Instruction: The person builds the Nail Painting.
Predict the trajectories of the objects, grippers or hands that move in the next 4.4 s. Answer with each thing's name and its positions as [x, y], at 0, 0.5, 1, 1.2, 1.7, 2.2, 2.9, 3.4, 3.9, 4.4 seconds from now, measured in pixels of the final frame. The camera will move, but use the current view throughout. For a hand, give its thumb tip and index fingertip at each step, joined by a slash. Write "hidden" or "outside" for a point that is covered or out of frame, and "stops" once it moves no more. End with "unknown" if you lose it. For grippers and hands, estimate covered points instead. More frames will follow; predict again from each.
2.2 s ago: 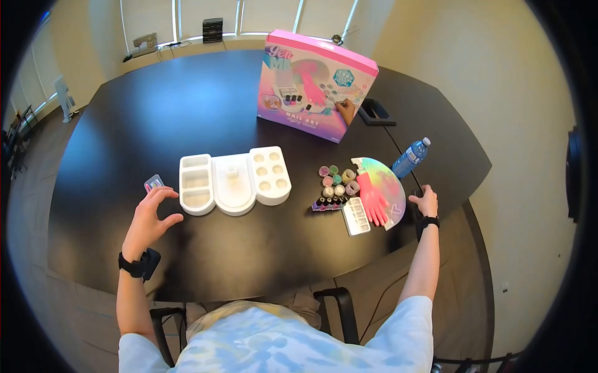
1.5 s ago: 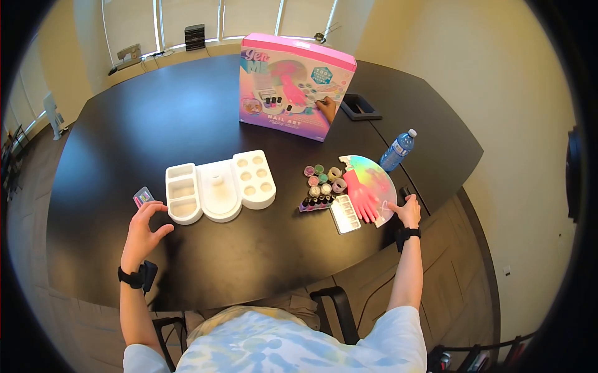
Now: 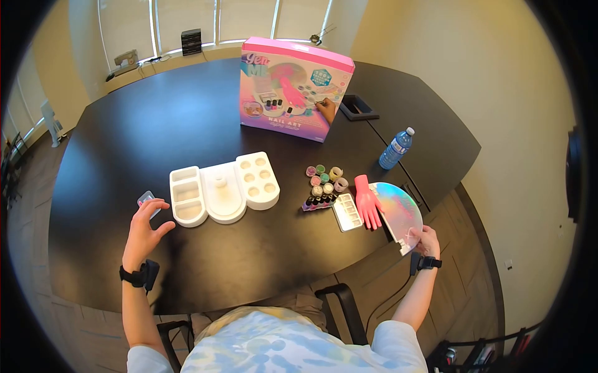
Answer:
iridescent semicircular backdrop panel: [398, 213] [425, 165] [236, 97] [206, 117] [208, 132] [208, 139] stops
left hand: [172, 223]/[166, 205] [185, 224]/[182, 202] [185, 228]/[184, 223] [182, 233]/[182, 229] [170, 191]/[158, 161] [176, 170]/[168, 150] [172, 169]/[169, 159] [171, 167]/[167, 166] [171, 169]/[166, 170] [173, 167]/[171, 163]
right hand: [411, 226]/[415, 223] [443, 197]/[450, 196] [283, 110]/[283, 98] [246, 113]/[246, 109] [238, 117]/[241, 116] [238, 125]/[240, 123] [239, 130]/[240, 128] [242, 133]/[245, 126] stops

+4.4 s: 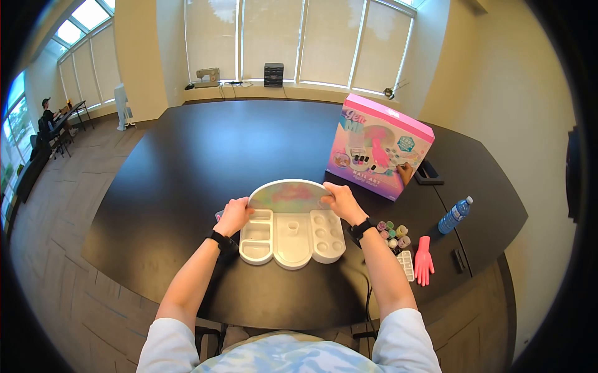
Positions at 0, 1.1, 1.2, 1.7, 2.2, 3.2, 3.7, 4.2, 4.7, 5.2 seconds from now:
pink practice hand: [423, 260] [423, 260] [423, 260] [423, 255] [434, 232] [294, 227] stops
left hand: [251, 208]/[249, 204] [250, 207]/[250, 202] [249, 208]/[249, 202] [242, 203]/[239, 192] [244, 208]/[242, 201] [290, 216]/[286, 214] [289, 221]/[285, 213] [290, 223]/[285, 214] [289, 223]/[285, 213] [286, 220]/[280, 208]
right hand: [325, 195]/[326, 189] [441, 213]/[447, 208] [434, 232]/[443, 227] [415, 256]/[429, 250] [435, 225]/[439, 219] [296, 209]/[296, 214] [294, 213]/[297, 213] [294, 218]/[293, 213] [293, 216]/[293, 212] [296, 216]/[300, 210]

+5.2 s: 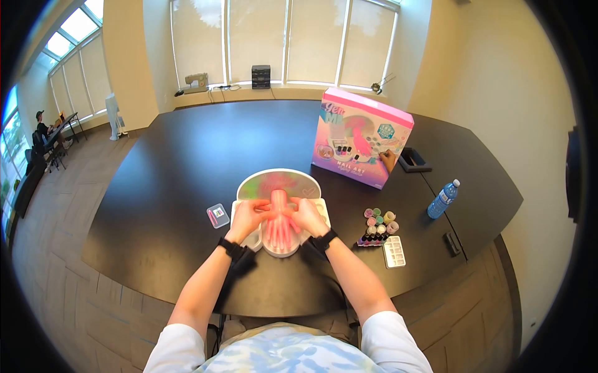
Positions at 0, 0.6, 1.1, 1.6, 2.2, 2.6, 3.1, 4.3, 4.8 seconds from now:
clear compartment case of false nails: [393, 252] [393, 252] [393, 252] [393, 252] [393, 252] [393, 252] [393, 248] [264, 192] [247, 194]
left hand: [272, 211]/[266, 201] [234, 240]/[230, 220] [234, 242]/[230, 221] [234, 242]/[231, 221] [235, 242]/[232, 221] [235, 242]/[233, 221] [235, 241]/[233, 221] [244, 188]/[242, 170] [237, 187]/[235, 177]
right hand: [282, 207]/[286, 202] [386, 214]/[385, 211] [402, 221]/[401, 219] [396, 220]/[397, 215] [402, 216]/[404, 210] [404, 217]/[405, 211] [387, 256]/[408, 236] [275, 196]/[278, 193] [257, 195]/[260, 190]

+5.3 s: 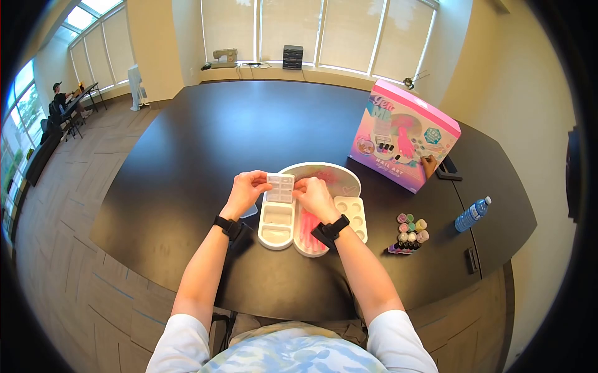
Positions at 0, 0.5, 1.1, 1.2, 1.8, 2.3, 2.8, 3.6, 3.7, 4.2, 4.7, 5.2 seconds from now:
yellow patterned tape roll: [420, 225] [420, 225] [420, 225] [420, 225] [420, 225] [420, 225] [420, 225] [426, 200] [415, 189] [292, 200] [275, 209] [274, 216]
left hand: [269, 183]/[270, 175] [262, 195]/[258, 180] [263, 238]/[261, 212] [263, 236]/[261, 210] [262, 237]/[262, 209] [263, 237]/[263, 209] [264, 237]/[264, 209] [264, 236]/[261, 209] [264, 236]/[261, 209] [268, 204]/[268, 199] [271, 209]/[267, 207] [267, 218]/[264, 214]
right hand: [293, 191]/[295, 186] [329, 192]/[328, 186] [434, 221]/[431, 219] [438, 224]/[436, 221] [430, 229]/[429, 225] [424, 241]/[428, 237] [429, 235]/[433, 233] [426, 203]/[430, 199] [415, 193]/[420, 189] [297, 201]/[294, 202] [279, 210]/[278, 211] [281, 217]/[280, 208]

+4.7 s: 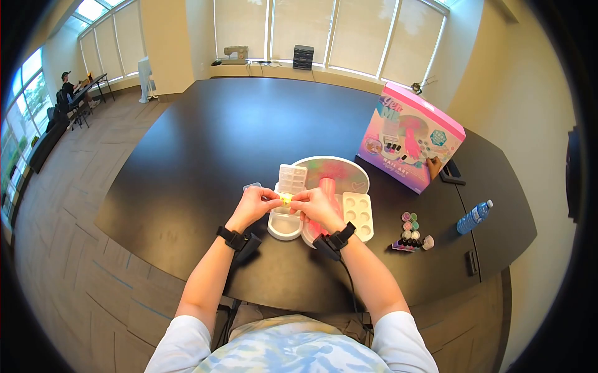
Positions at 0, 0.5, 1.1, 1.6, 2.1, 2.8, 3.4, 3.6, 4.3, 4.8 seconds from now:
pale pink patterned tape roll: [428, 242] [428, 242] [428, 242] [428, 242] [429, 243] [353, 197] [320, 196] [309, 191] [293, 208] [295, 207]
left hand: [281, 200]/[277, 198] [276, 209]/[274, 205] [275, 210]/[271, 201] [268, 203]/[264, 196] [272, 203]/[268, 201] [338, 205]/[338, 189] [309, 193]/[316, 189] [301, 187]/[305, 175] [293, 213]/[296, 201] [284, 210]/[289, 196]
right hand: [289, 201]/[288, 202] [290, 208]/[289, 200] [293, 206]/[292, 195] [433, 207]/[434, 202] [428, 248]/[431, 240] [358, 206]/[356, 200] [323, 194]/[318, 193] [314, 193]/[311, 191] [297, 208]/[301, 212] [309, 198]/[306, 194]

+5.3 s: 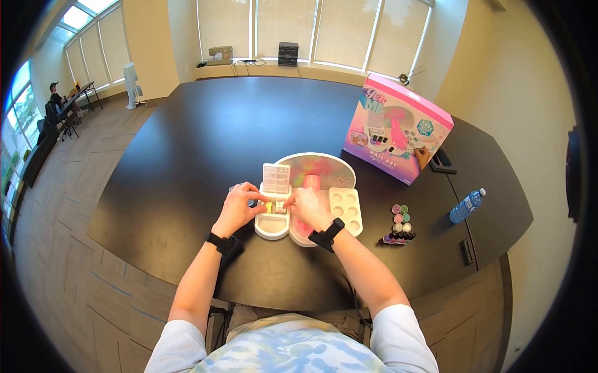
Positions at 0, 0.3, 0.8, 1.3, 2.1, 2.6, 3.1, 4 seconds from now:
lavender nail polish bottle: [408, 240] [408, 240] [408, 240] [408, 240] [382, 216] [276, 216] stops
left hand: [265, 207]/[263, 200] [265, 200]/[261, 195] [252, 214]/[246, 196] [261, 220]/[259, 205] [270, 215]/[273, 205] [266, 218]/[269, 203] stops
right hand: [291, 205]/[286, 204] [292, 203]/[286, 201] [384, 190]/[380, 186] [409, 228]/[411, 215] [390, 216]/[390, 206] [278, 213]/[275, 203] [274, 212]/[272, 203] [306, 199]/[312, 187]

